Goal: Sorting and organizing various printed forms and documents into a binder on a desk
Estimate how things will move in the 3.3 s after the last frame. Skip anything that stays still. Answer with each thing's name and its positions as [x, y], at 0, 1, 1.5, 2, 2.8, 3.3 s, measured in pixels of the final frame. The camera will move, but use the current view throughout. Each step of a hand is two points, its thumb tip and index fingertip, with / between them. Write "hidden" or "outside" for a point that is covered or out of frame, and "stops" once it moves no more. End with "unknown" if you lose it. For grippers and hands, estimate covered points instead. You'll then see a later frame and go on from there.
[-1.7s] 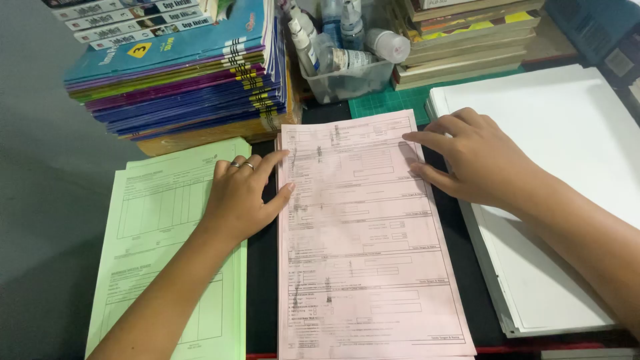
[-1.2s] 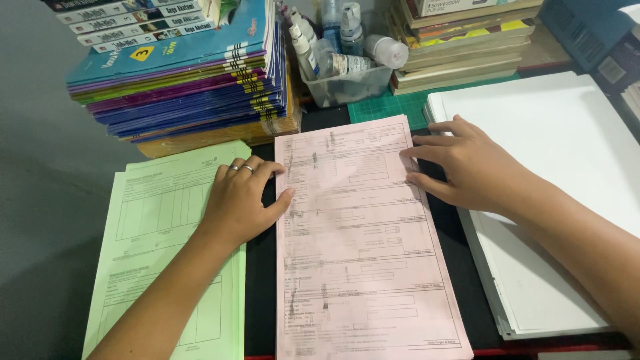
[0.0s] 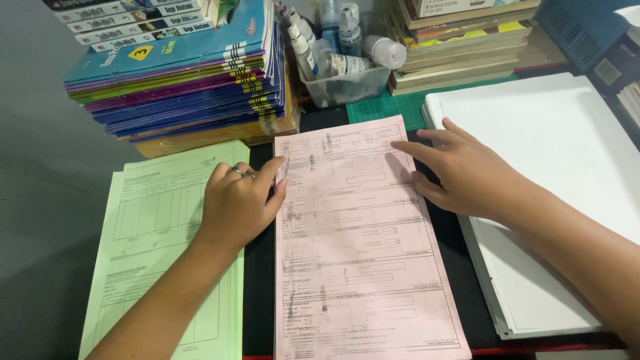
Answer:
blank white sheet: [550, 190] [550, 190] [550, 190] [550, 190] [585, 198] [583, 201]
left hand: [280, 183]/[279, 165] [293, 193]/[298, 180] [291, 190]/[299, 177] [354, 179]/[361, 150] [449, 170]/[521, 59] [453, 167]/[499, 66]
right hand: [413, 177]/[395, 147] [414, 181]/[397, 158] [503, 160]/[491, 133] outside outside outside

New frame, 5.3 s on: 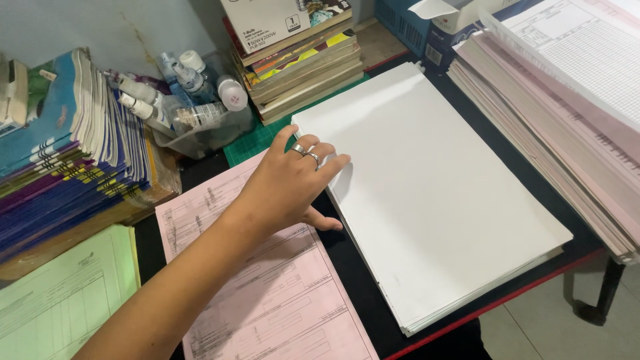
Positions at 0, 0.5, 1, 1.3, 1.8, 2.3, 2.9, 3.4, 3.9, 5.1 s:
white grid form: hidden hidden [552, 126] [446, 171] [425, 185] [421, 194] [422, 198] [421, 196] [422, 197] [397, 201]
pink form with heavy black smudges: [590, 140] [590, 140] [590, 140] [590, 140] [590, 140] [590, 140] [590, 140] [590, 140] [590, 140] [626, 104]
left hand: [336, 232]/[342, 160] [339, 234]/[342, 165] [335, 214]/[338, 169] [337, 218]/[333, 174] [334, 220]/[341, 123] [321, 207]/[352, 100] [323, 204]/[342, 102] [324, 205]/[345, 103] [324, 208]/[343, 97] [308, 221]/[338, 115]

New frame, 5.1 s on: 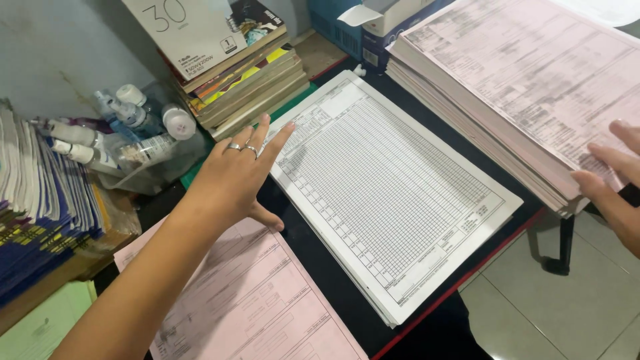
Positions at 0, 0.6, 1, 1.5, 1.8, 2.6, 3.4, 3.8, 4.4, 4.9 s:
pink form with heavy black smudges: [530, 75] [554, 80] [430, 167] [242, 262] [213, 294] [255, 305] [254, 312] stops
left hand: [278, 234]/[287, 125] [314, 228]/[332, 131] [376, 191]/[363, 171] [191, 280]/[184, 237] [66, 338]/[64, 288] [127, 344]/[115, 298] [129, 314]/[102, 280] [125, 317]/[106, 276] [132, 331]/[117, 284] [133, 340]/[120, 291]
right hand: [584, 179]/[596, 143] [616, 182]/[615, 164] [410, 321]/[402, 296] [269, 205]/[267, 138] [224, 229]/[192, 188] [240, 231]/[232, 229] [244, 245]/[229, 212] [249, 250]/[230, 223] [250, 257]/[237, 237] [253, 257]/[237, 236]

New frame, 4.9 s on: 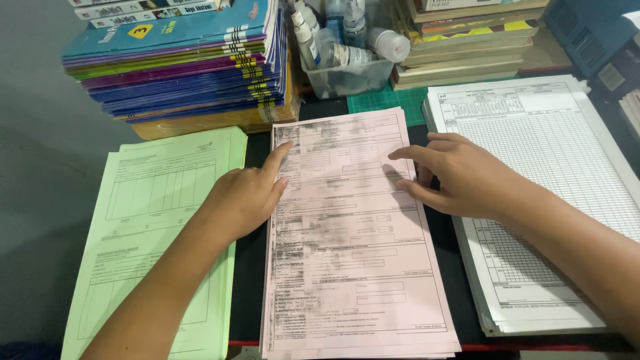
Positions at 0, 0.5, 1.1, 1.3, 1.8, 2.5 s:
left hand: [282, 186]/[288, 147] [284, 188]/[287, 150] [285, 210]/[284, 171] [306, 254]/[288, 187] outside/[315, 235] [422, 223]/[431, 154]
right hand: [401, 185]/[394, 162] [404, 186]/[399, 172] [435, 219]/[448, 225] [437, 233]/[448, 236] [431, 239]/[412, 233] outside

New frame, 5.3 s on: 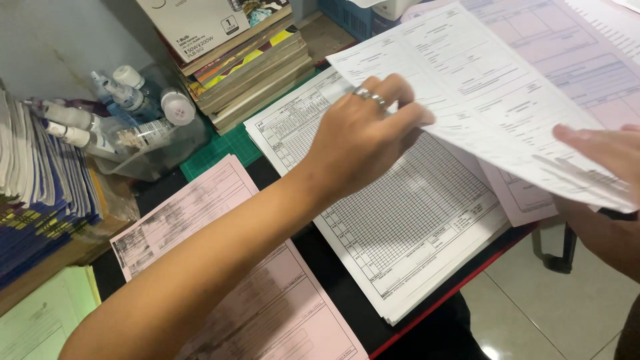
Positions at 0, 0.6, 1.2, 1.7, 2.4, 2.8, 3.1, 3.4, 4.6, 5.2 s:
white four-panel form: [480, 105] [382, 179] [379, 185] [379, 182] [333, 190] stops
pink form with blue tables: [565, 75] [565, 75] [565, 75] [565, 75] [526, 68] [516, 67] [417, 147] [293, 227] [193, 326] [205, 317]
left hand: [422, 120]/[419, 122] [281, 200]/[264, 88] [285, 197]/[291, 82] [286, 203]/[299, 80] [285, 216]/[304, 96] [307, 222]/[306, 106] [326, 168]/[338, 157] [291, 221]/[299, 190] [114, 312]/[43, 272] [113, 307]/[70, 267]
right hand: [539, 210]/[544, 158] [475, 232]/[435, 211] [455, 293]/[443, 165] [452, 281]/[433, 160] unknown

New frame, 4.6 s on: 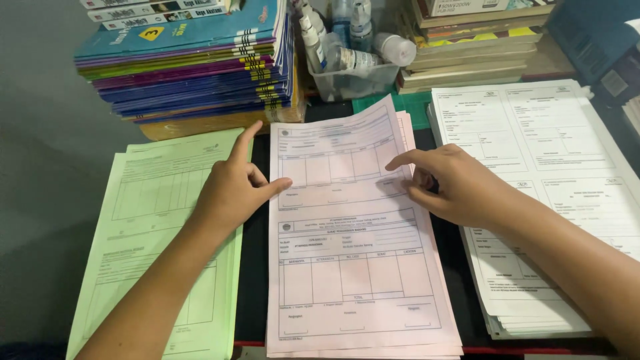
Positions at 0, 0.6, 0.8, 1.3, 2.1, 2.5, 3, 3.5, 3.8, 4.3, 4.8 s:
left hand: [286, 183]/[260, 124] [284, 179]/[275, 131] [281, 174]/[274, 128] [276, 177]/[280, 132] [275, 178]/[282, 135] [275, 178]/[282, 139] [276, 180]/[282, 149] stops
right hand: [407, 184]/[391, 168] [412, 194]/[398, 177] [420, 179]/[409, 163] [418, 182]/[403, 169] [424, 180]/[407, 168] [427, 180]/[412, 167] [427, 184]/[408, 166] [423, 187]/[404, 172] [423, 189]/[404, 175] stops

